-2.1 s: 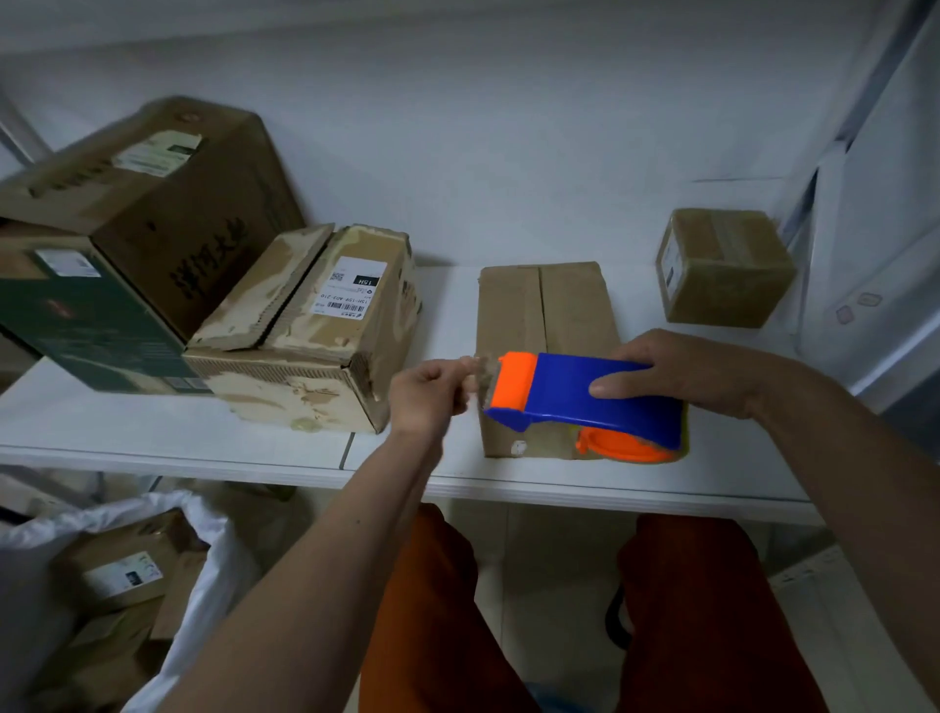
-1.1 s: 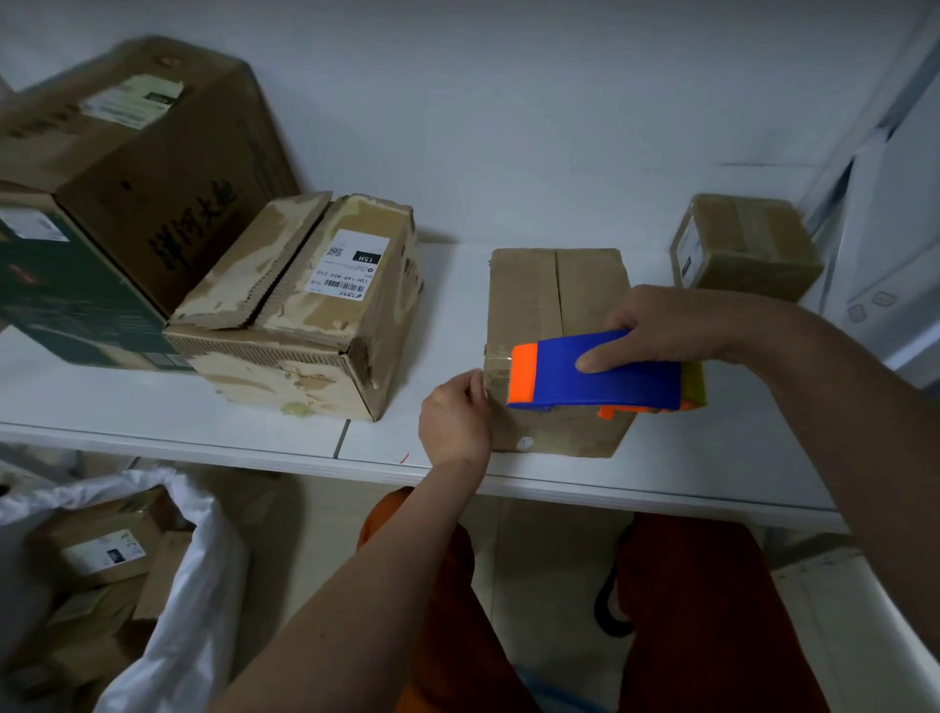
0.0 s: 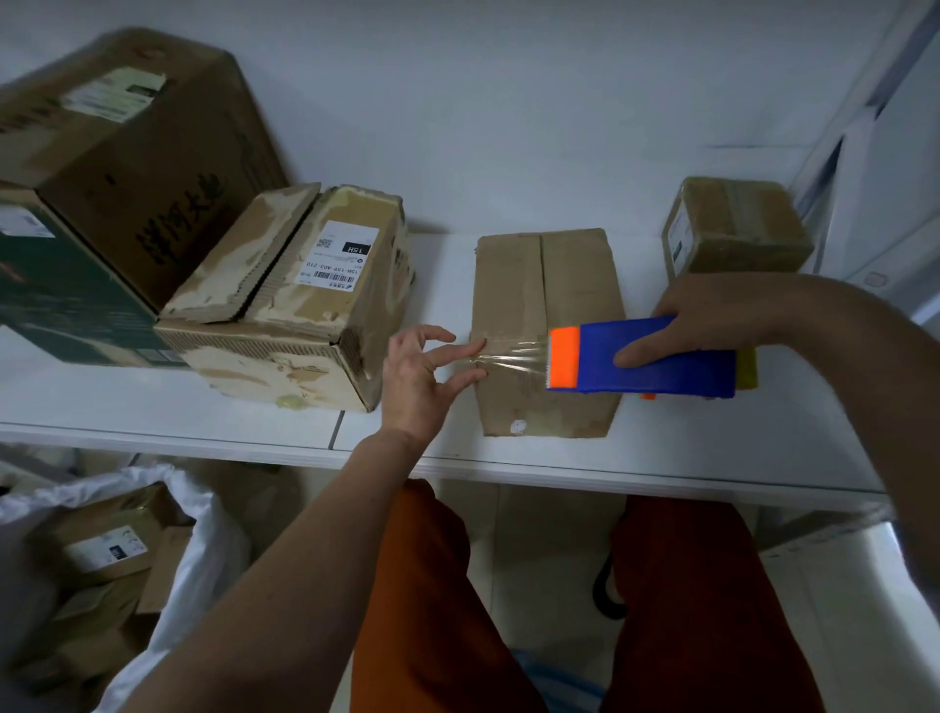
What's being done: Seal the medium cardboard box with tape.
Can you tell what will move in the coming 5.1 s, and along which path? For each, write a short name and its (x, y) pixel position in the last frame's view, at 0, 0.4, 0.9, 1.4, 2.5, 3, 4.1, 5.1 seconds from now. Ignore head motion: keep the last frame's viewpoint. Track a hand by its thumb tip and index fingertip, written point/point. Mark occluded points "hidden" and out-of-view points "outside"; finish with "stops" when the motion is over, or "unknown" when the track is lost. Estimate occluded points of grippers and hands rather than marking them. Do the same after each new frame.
medium plain cardboard box: (546, 332) (558, 332) (557, 331) (568, 328) (572, 319) (569, 314) stops
blue and orange tape dispenser: (648, 359) (667, 356) (675, 365) (720, 359) (785, 353) (799, 355) (773, 372) (688, 398)
left hand: (480, 370)/(479, 337) (494, 377)/(496, 334) (532, 432)/(535, 346) (566, 415)/(560, 342) (651, 341)/(637, 302) (643, 352)/(633, 296) (630, 355)/(626, 282) (625, 350)/(624, 280)
right hand: (605, 359)/(656, 367) (622, 355)/(673, 362) (644, 368)/(689, 380) (683, 355)/(729, 372) (737, 347)/(795, 361) (764, 355)/(827, 368) (737, 353)/(750, 339) (638, 376)/(646, 338)

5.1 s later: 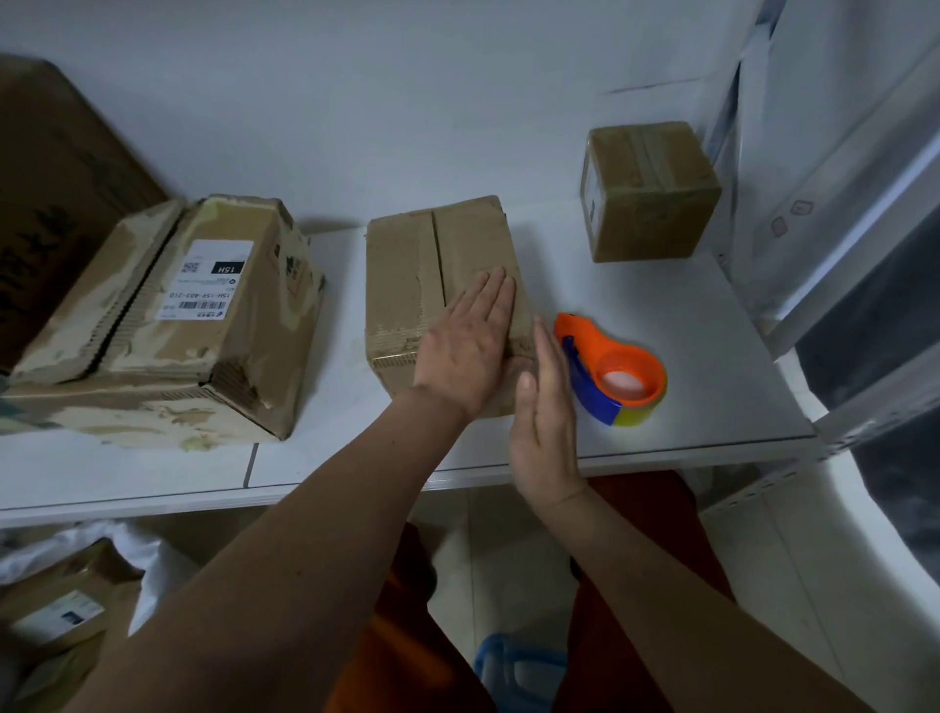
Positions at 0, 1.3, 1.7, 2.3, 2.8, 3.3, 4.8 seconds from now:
medium plain cardboard box: (446, 307) (437, 318) (435, 317) (438, 319) (429, 316) (441, 309) (430, 297)
left hand: (522, 338)/(507, 262) (461, 393)/(439, 331) (394, 349)/(351, 314) (413, 359)/(418, 309) (422, 369)/(406, 293) (429, 375)/(416, 300) (444, 333)/(416, 298)
right hand: (526, 370)/(534, 325) (448, 339)/(443, 299) (435, 363)/(440, 316) (445, 363)/(440, 318) (404, 365)/(425, 290) (506, 337)/(482, 285) (464, 318)/(462, 283)

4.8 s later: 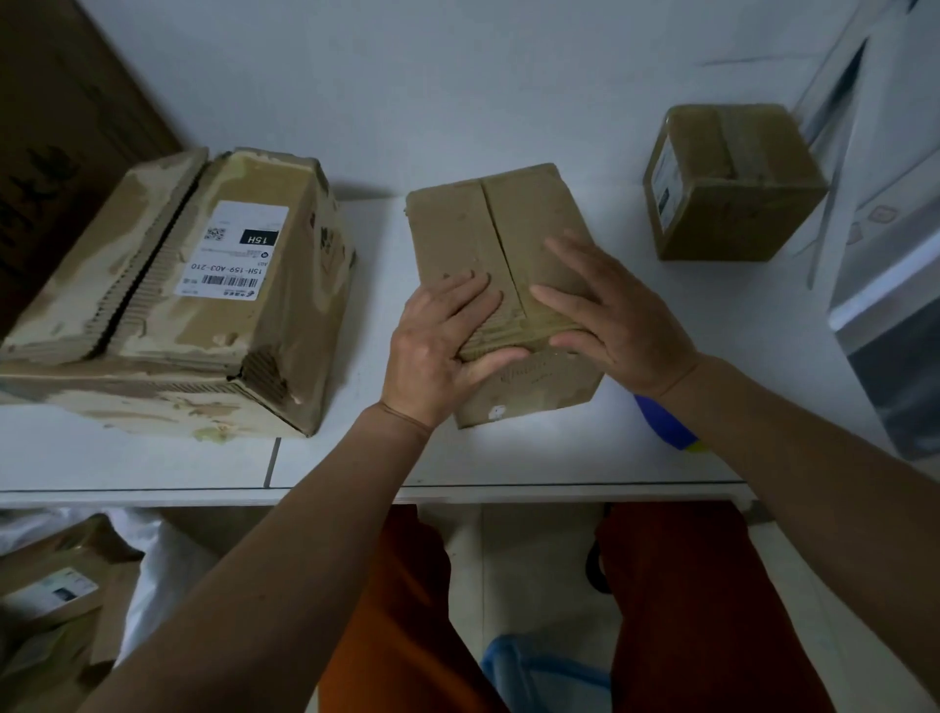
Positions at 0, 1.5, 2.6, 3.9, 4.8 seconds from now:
medium plain cardboard box: (504, 294) (502, 354) (524, 335) (542, 338) (530, 343)
blue and orange tape dispenser: (677, 406) (677, 406) (677, 406) (717, 339) (708, 469)
left hand: (519, 339)/(486, 293) (481, 434)/(524, 339) (480, 391)/(551, 322) (672, 372)/(604, 276) (547, 335)/(567, 351)
right hand: (547, 324)/(541, 279) (582, 276)/(585, 251) (611, 333)/(618, 338) (710, 387)/(727, 402) (806, 542)/(698, 490)

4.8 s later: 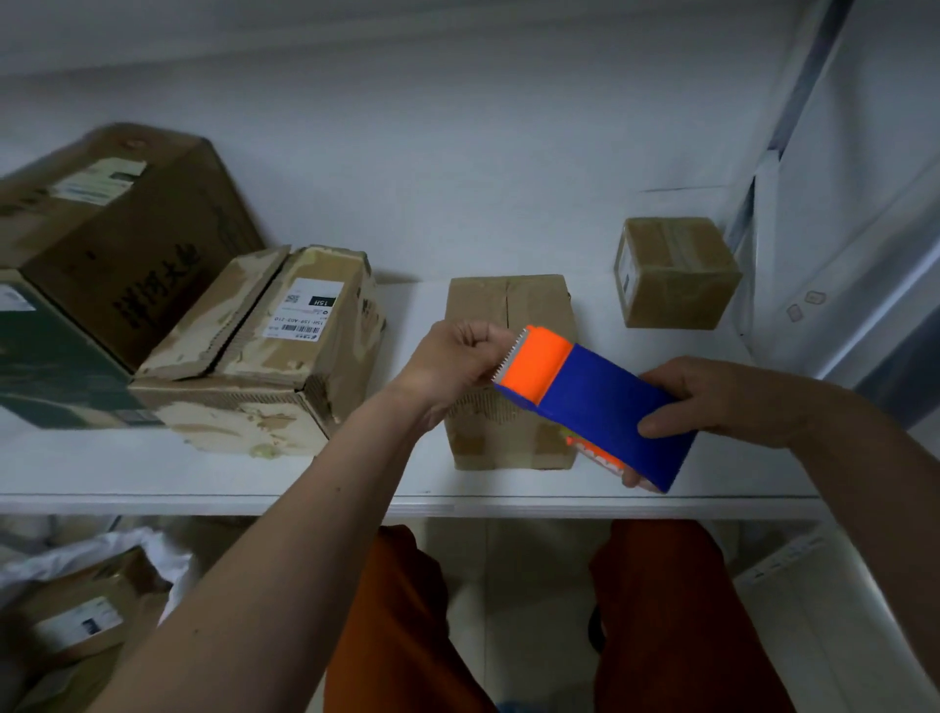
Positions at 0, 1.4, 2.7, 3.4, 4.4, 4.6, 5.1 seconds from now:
blue and orange tape dispenser: (595, 407) (518, 379) (521, 380) (533, 383) (582, 384) (638, 378) (641, 378)
left hand: (511, 347)/(524, 357) (421, 375)/(427, 390) (446, 401)/(450, 373) (451, 392)/(452, 372) (487, 392)/(486, 367) (487, 392)/(487, 364) (534, 384)/(532, 362)
right hand: (638, 433)/(602, 435) (483, 372)/(531, 377) (490, 374)/(531, 395) (506, 381)/(546, 401) (558, 377)/(603, 392) (602, 371)/(654, 390) (604, 371)/(650, 382)

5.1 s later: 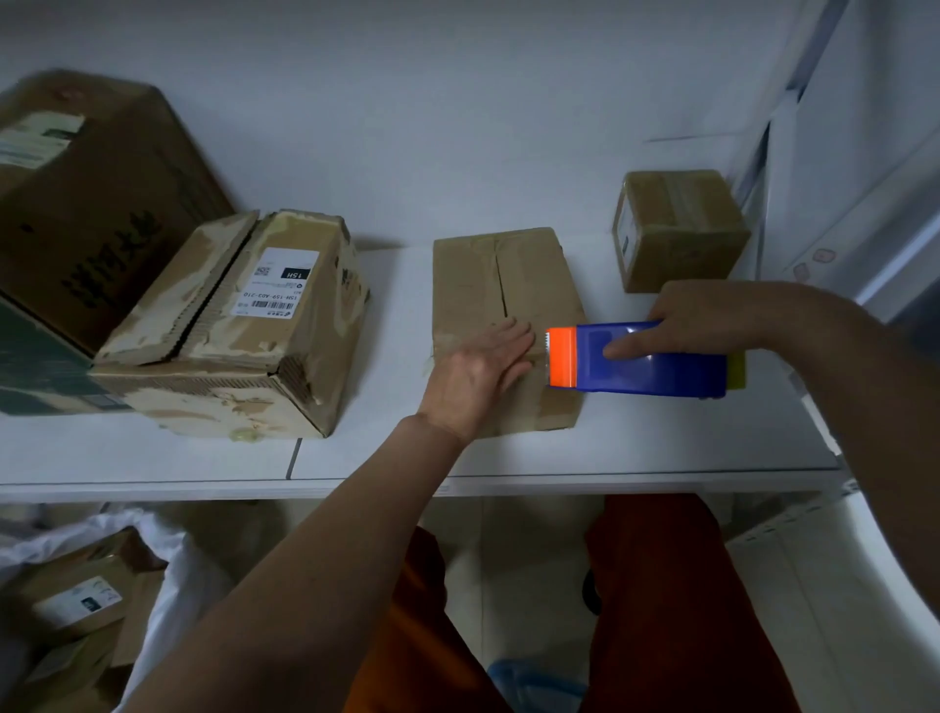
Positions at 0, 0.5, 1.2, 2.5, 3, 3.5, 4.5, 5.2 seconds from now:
medium plain cardboard box: (507, 331) (511, 332) (508, 322) (504, 325) (504, 318) (500, 316) (496, 314) (492, 314)
blue and orange tape dispenser: (643, 359) (684, 349) (666, 353) (694, 358) (739, 377) (703, 351) (650, 380) (638, 389)
left hand: (526, 362)/(524, 337) (521, 357)/(521, 335) (548, 352)/(541, 315) (566, 358)/(540, 313) (568, 350)/(555, 305) (564, 358)/(539, 296) (571, 340)/(547, 277) (541, 355)/(503, 291)
right hand: (602, 349)/(653, 361) (648, 340)/(708, 360) (634, 341)/(697, 359) (662, 373)/(717, 369) (715, 398)/(768, 397) (657, 354)/(722, 348) (615, 394)/(634, 388) (551, 352)/(565, 319)

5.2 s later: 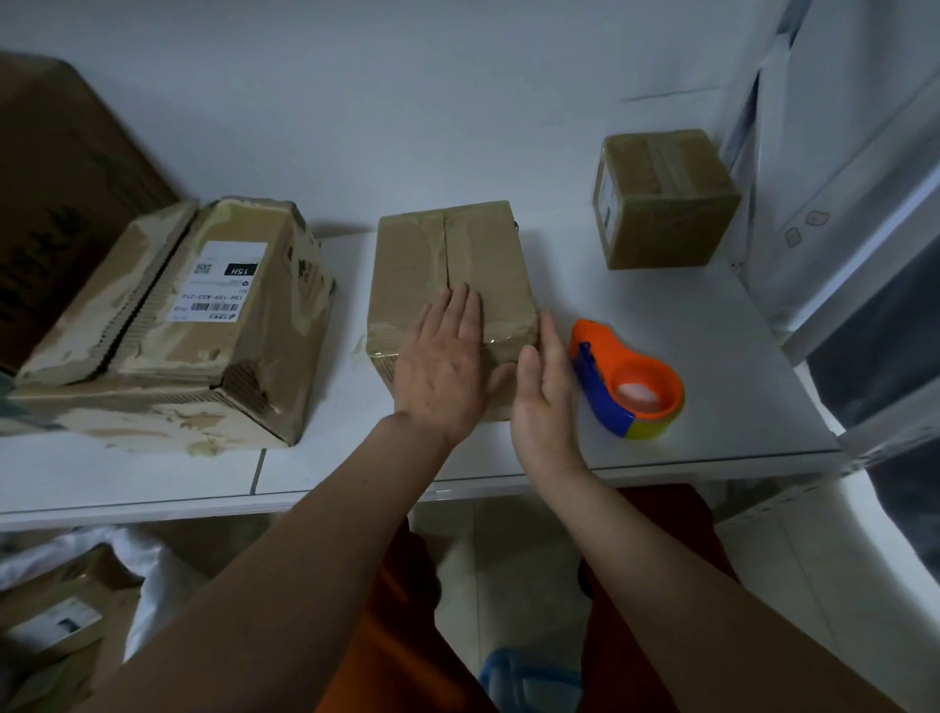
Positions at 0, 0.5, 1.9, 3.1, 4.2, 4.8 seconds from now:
medium plain cardboard box: (451, 310) (450, 311) (436, 314) (432, 305) (441, 296) (521, 219)
left hand: (515, 350)/(470, 279) (513, 351)/(480, 277) (415, 328)/(426, 289) (427, 345)/(416, 301) (416, 344)/(388, 306) (479, 257)/(476, 237)
right hand: (526, 346)/(540, 308) (526, 276)/(504, 294) (439, 310)/(452, 283) (455, 346)/(461, 268) (480, 322)/(518, 265) (575, 231)/(580, 222)

